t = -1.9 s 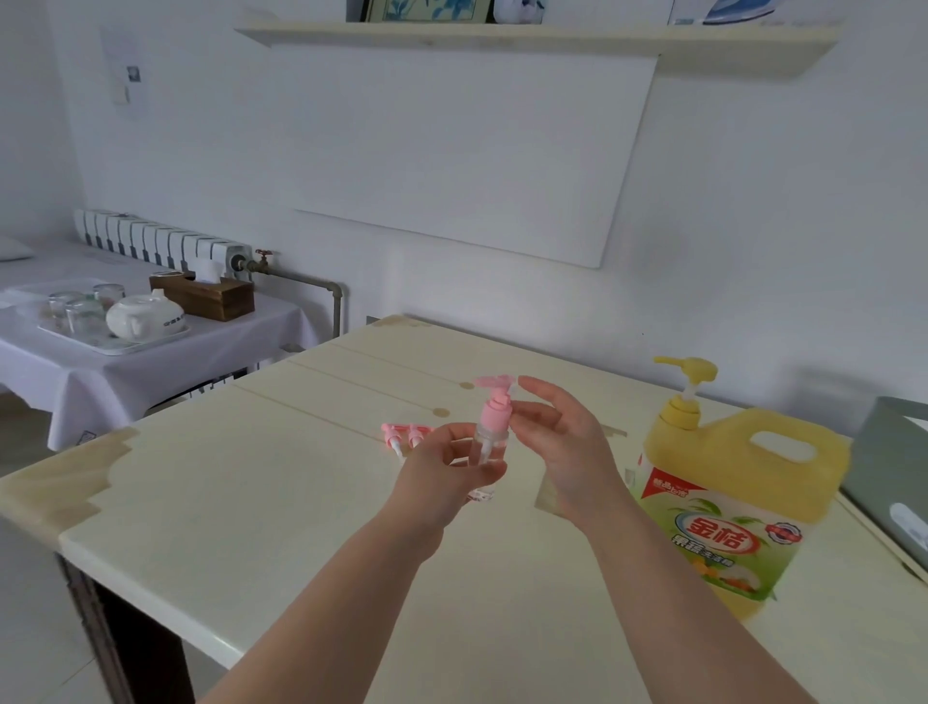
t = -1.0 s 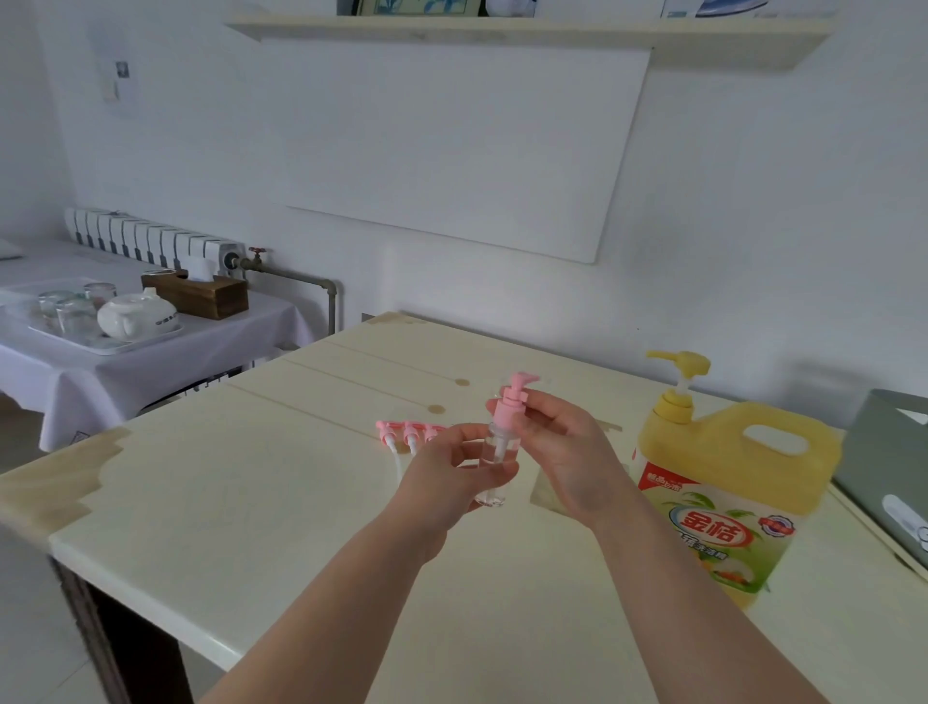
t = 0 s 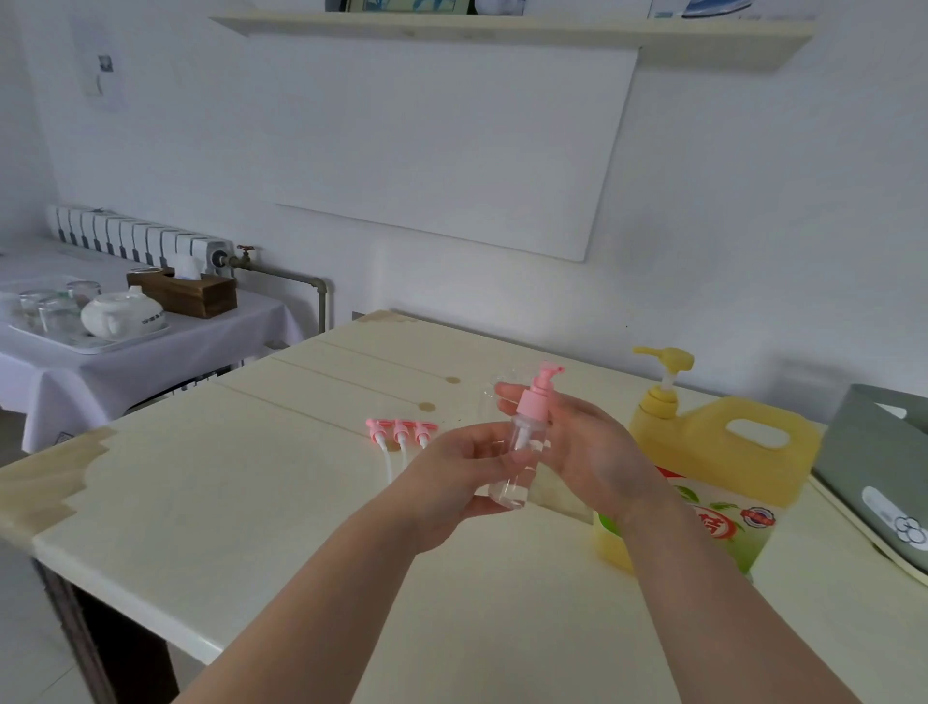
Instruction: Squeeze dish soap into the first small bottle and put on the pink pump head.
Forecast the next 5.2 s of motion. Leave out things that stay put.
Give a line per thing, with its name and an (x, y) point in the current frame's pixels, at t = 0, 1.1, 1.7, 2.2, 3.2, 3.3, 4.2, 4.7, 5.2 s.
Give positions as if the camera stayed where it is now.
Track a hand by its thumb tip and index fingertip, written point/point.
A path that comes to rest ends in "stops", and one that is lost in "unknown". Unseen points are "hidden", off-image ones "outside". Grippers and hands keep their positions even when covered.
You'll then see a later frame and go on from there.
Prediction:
small clear plastic bottle: (518, 463) (532, 465) (507, 451) (505, 470) (520, 487) (519, 488) (512, 477) (540, 506) (922, 608)
pink pump head: (538, 395) (549, 400) (519, 403) (536, 428) (560, 452) (559, 455) (534, 427) (578, 440) outside
left hand: (534, 454)/(545, 438) (550, 456)/(557, 449) (525, 449)/(515, 436) (539, 434)/(541, 461) (510, 472)/(511, 498) (501, 470)/(504, 484) (491, 465)/(519, 494) (548, 441)/(572, 494) (771, 628)/(789, 640)
right hand: (536, 386)/(501, 392) (528, 405)/(502, 422) (533, 425)/(530, 447) (525, 417)/(516, 476) (526, 456)/(558, 490) (525, 455)/(550, 489) (519, 427)/(540, 492) (569, 433)/(536, 448) outside/(915, 553)

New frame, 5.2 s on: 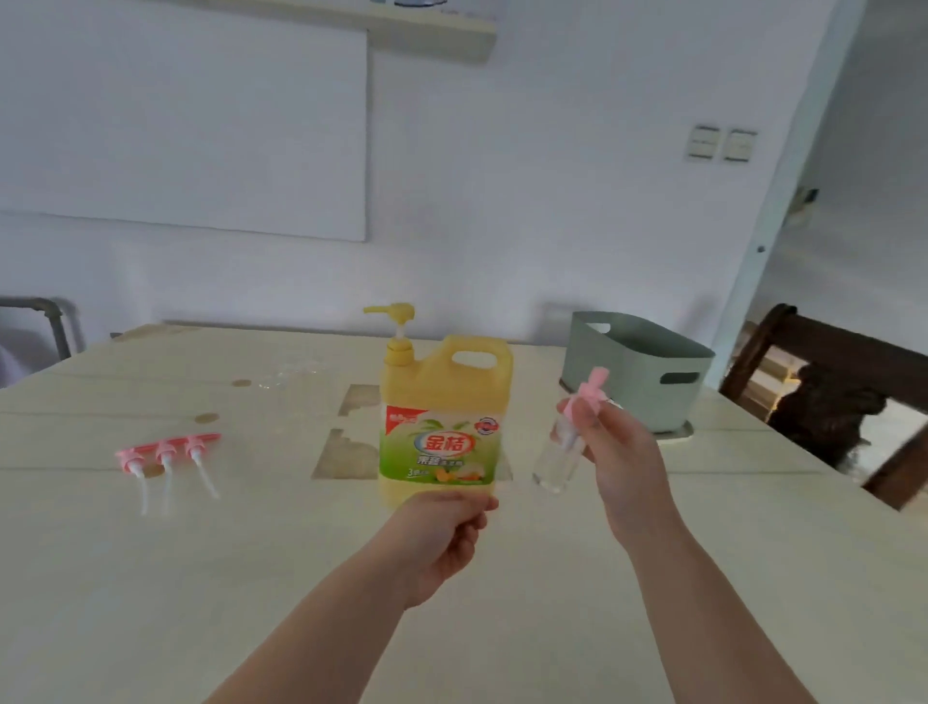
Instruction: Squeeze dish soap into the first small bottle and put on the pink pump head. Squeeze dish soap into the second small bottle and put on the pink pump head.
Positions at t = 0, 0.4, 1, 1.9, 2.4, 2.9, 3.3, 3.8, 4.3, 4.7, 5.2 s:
small clear plastic bottle: (560, 451) (686, 484) (686, 480) (676, 493) (676, 493) (676, 493) (676, 493) (676, 493) (676, 493) (676, 493) hidden
pink pump head: (589, 395) (711, 436) (711, 437) (691, 451) (691, 451) (691, 451) (691, 451) (691, 451) (691, 451) hidden hidden
small clear plastic bottle: hidden hidden hidden hidden hidden (303, 380) (254, 404) (326, 355) (331, 352) (328, 347) (336, 348)
left hand: (488, 505)/(496, 508) (630, 505)/(635, 492) (656, 487)/(654, 460) (405, 484)/(407, 472) (192, 479)/(195, 464) (232, 448)/(231, 423) (261, 430)/(232, 393) (333, 380)/(315, 344) (328, 379)/(315, 342) (327, 370)/(314, 331) (337, 367)/(325, 326)
right hand: (567, 390)/(553, 415) (689, 440)/(698, 475) (685, 441)/(691, 447) (443, 472)/(443, 499) (239, 461)/(252, 461) (250, 392)/(299, 386) (245, 390)/(275, 389) (374, 308)/(367, 305) (399, 301)/(400, 310) (396, 297)/(407, 314) (397, 308)/(404, 324)

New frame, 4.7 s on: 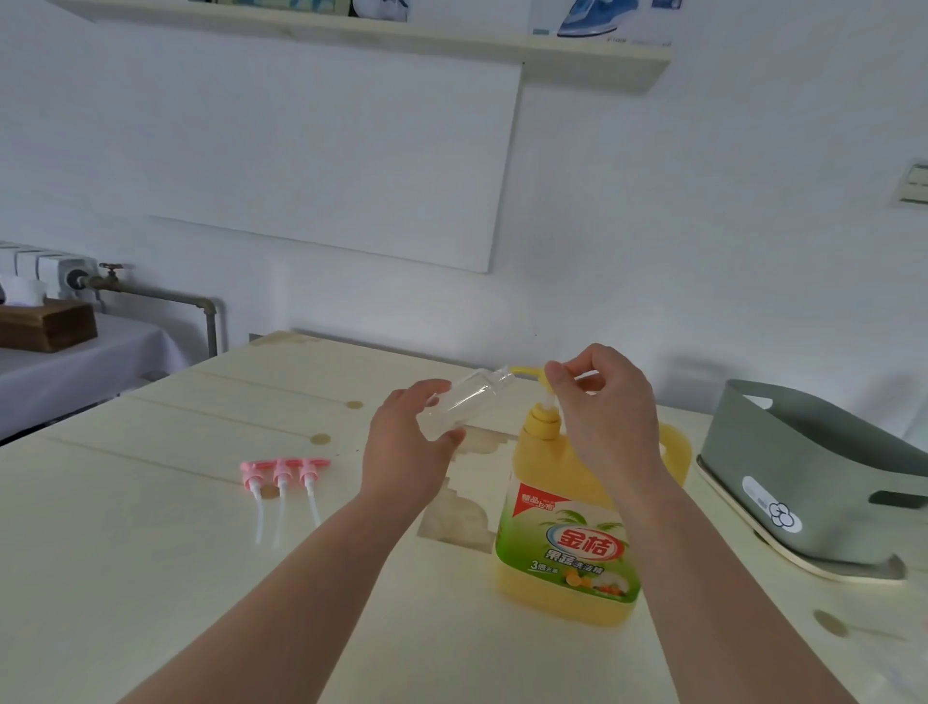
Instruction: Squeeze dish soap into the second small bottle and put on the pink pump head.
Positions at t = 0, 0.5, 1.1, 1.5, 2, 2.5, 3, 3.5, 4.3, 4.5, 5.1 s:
left hand: (458, 427)/(451, 382) (469, 426)/(465, 380) (470, 417)/(449, 380) (457, 403)/(437, 394) (459, 426)/(439, 404) (441, 385)/(451, 399) (435, 416)/(439, 431) (470, 433)/(462, 394) (455, 453)/(441, 406) (453, 451)/(442, 401) (454, 450)/(440, 395)
right hand: (552, 358)/(563, 380) (550, 371)/(558, 391) (551, 362)/(559, 381) (549, 377)/(558, 396) (553, 365)/(555, 385) (559, 357)/(556, 369) (558, 370)/(557, 384) (558, 368)/(555, 382) (549, 381)/(547, 399) (548, 378)/(548, 394) (552, 379)/(548, 389)

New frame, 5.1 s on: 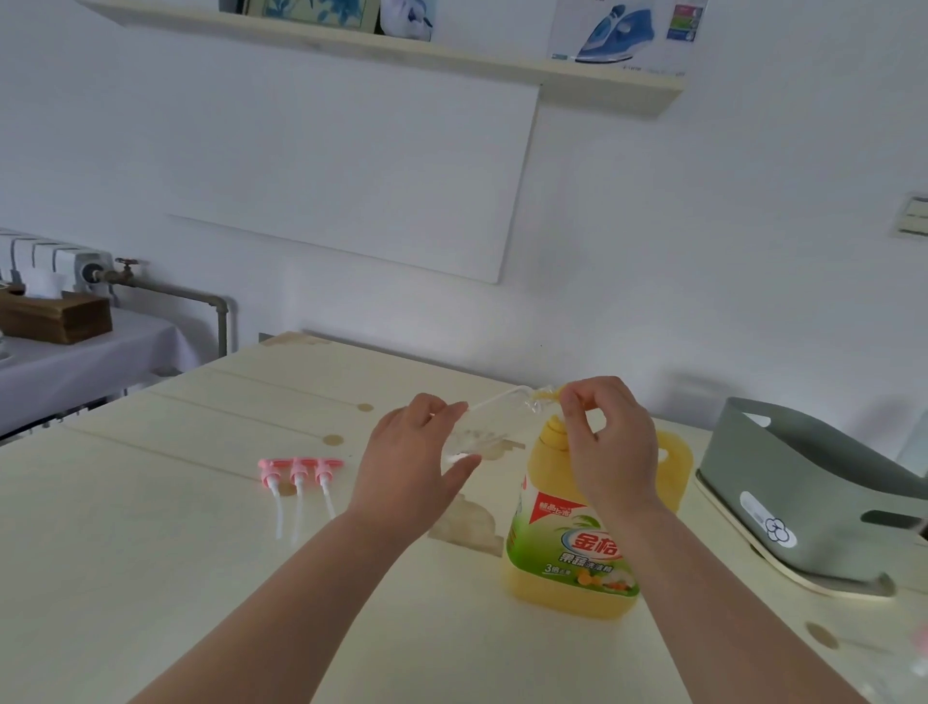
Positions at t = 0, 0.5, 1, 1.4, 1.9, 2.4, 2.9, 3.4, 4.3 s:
small clear plastic bottle: (487, 422) (494, 412) (499, 413) (497, 415) (497, 412) (501, 409) (498, 413) stops
left hand: (473, 456)/(460, 403) (478, 453)/(472, 399) (470, 458)/(474, 404) (465, 464)/(474, 408) (470, 444)/(477, 390) (479, 437)/(484, 384) (492, 433)/(475, 388) (462, 452)/(468, 405) (469, 444)/(473, 405)
right hand: (568, 392)/(563, 402) (568, 384)/(566, 394) (575, 382)/(563, 385) (568, 392)/(561, 401) (569, 395)/(560, 388) (577, 388)/(567, 383) (562, 405)/(561, 385) (564, 412)/(559, 392) (559, 423)/(560, 381)

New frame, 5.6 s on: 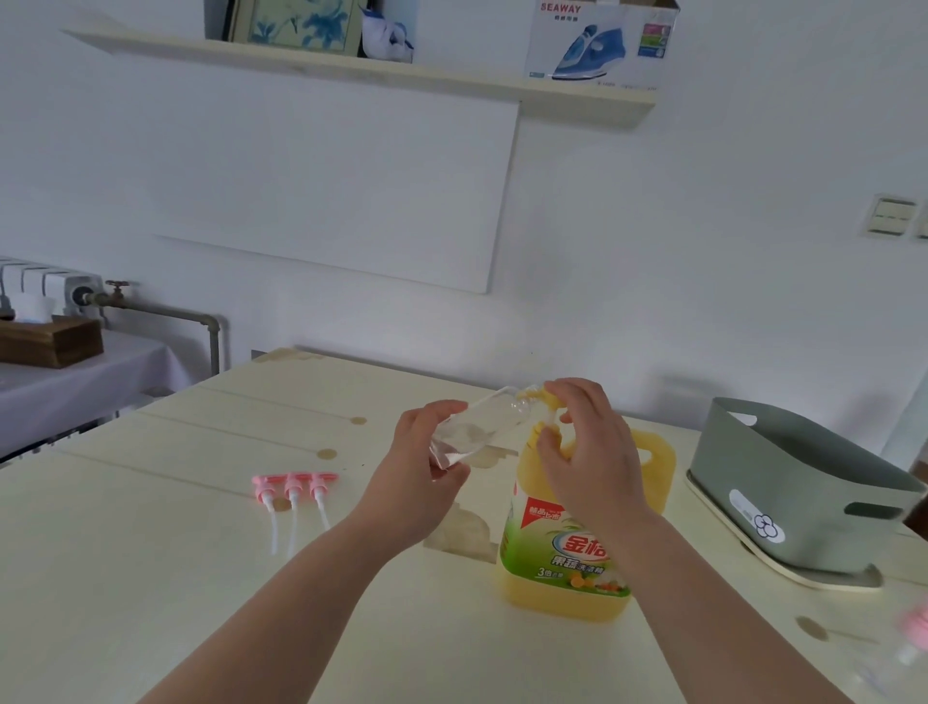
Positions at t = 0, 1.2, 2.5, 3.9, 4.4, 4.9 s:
left hand: (465, 461)/(471, 408) (463, 445)/(447, 417) (456, 449)/(448, 395) (456, 434)/(440, 419) stops
right hand: (545, 427)/(543, 388) (551, 431)/(546, 390) (545, 424)/(543, 386) (553, 427)/(539, 394) (553, 411)/(540, 387) (553, 410)/(541, 377)

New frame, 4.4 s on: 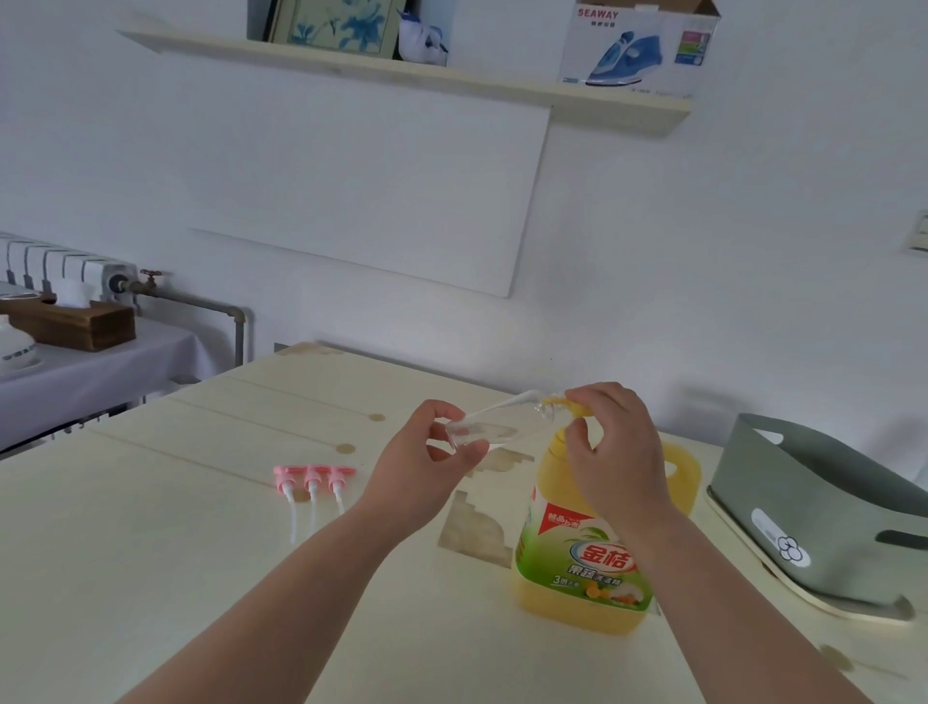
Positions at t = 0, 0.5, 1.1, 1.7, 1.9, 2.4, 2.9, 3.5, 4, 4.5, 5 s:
left hand: (481, 436)/(466, 419) (480, 430)/(465, 415) (484, 454)/(467, 424) (480, 442)/(467, 415) (483, 442)/(470, 422) (479, 436)/(476, 429) (477, 456)/(467, 424) (483, 456)/(469, 430) (477, 453)/(467, 429) (477, 447)/(475, 436) (475, 441)/(476, 436)
right hand: (577, 417)/(565, 393) (577, 417)/(567, 384) (582, 415)/(571, 382) (579, 396)/(577, 391) (582, 399)/(581, 399) (585, 398)/(574, 401) (588, 400)/(574, 402) (584, 395)/(579, 396) (579, 401)/(578, 404) (581, 404)/(580, 405) (580, 397)/(579, 400)

